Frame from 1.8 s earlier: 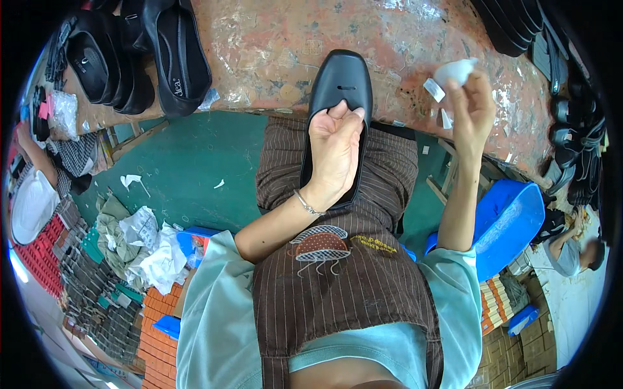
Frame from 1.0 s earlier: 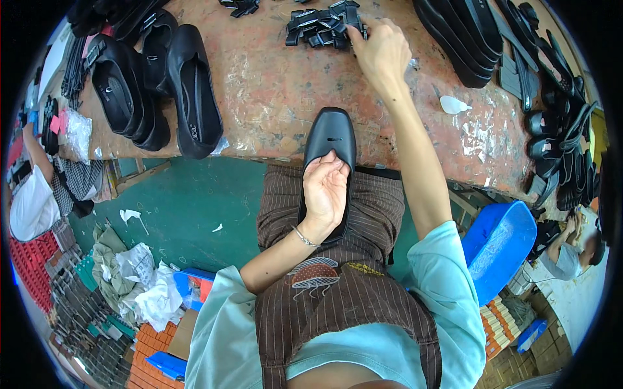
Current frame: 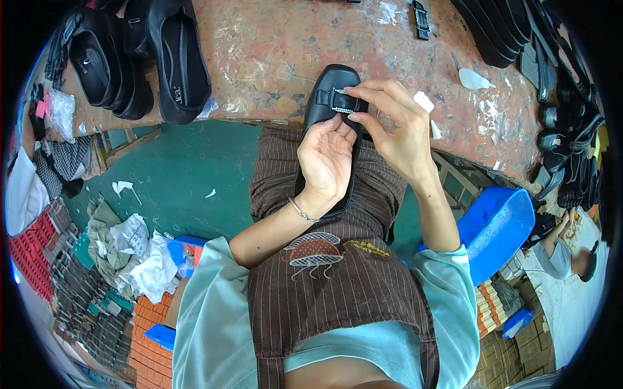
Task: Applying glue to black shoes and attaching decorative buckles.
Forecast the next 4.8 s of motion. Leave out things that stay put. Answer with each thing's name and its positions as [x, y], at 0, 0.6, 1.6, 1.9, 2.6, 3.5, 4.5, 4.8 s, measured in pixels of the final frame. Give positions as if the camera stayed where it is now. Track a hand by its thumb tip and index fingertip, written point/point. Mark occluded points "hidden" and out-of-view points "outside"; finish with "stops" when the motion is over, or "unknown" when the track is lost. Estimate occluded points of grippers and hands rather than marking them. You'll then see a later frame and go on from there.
black square-toe shoe: [329, 139] [330, 139] [92, 52] [74, 65] stops
black square-toe shoe: [181, 58] [181, 58] [193, 52] [342, 122] [342, 120] [328, 134] stops
small white glue bottle: [474, 80] [474, 80] [474, 80] [474, 80] [471, 80] [369, 115] [363, 111] [365, 112]
left hand: [326, 118]/[339, 102] [332, 103]/[344, 94] unknown
right hand: [361, 114]/[354, 90] [356, 114]/[350, 91] [216, 130]/[219, 115] [314, 202]/[315, 200] [458, 79]/[475, 79] [362, 124]/[375, 112] [361, 119]/[379, 115] [364, 121]/[382, 115]

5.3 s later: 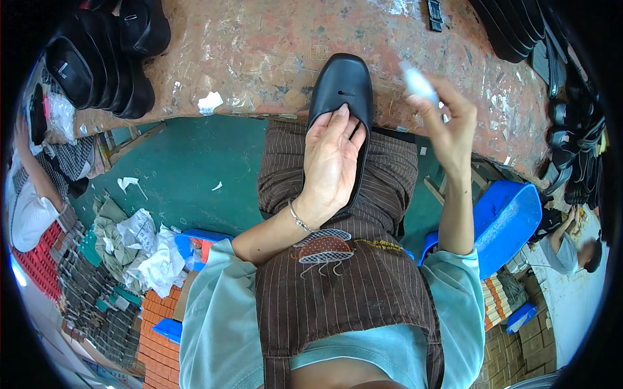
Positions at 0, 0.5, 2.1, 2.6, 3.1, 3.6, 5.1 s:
black square-toe shoe: [338, 130] [336, 134] [333, 129] [298, 126] [241, 90] [303, 105] [68, 61]
small white glue bottle: [419, 86] [492, 74] stops
black strap with silver buckle: [434, 12] [434, 12] [339, 99] [300, 87] [231, 43] [330, 75] hidden
left hand: [340, 109]/[346, 106] [337, 113]/[341, 112] [337, 99]/[348, 101] [295, 87]/[314, 76] [191, 64]/[218, 53] [245, 96]/[323, 93] unknown
right hand: [412, 97]/[415, 83] [480, 85]/[502, 82] [363, 119]/[364, 86] [403, 110]/[402, 94] [388, 103]/[386, 90] [336, 92]/[356, 54] [527, 148]/[536, 144]

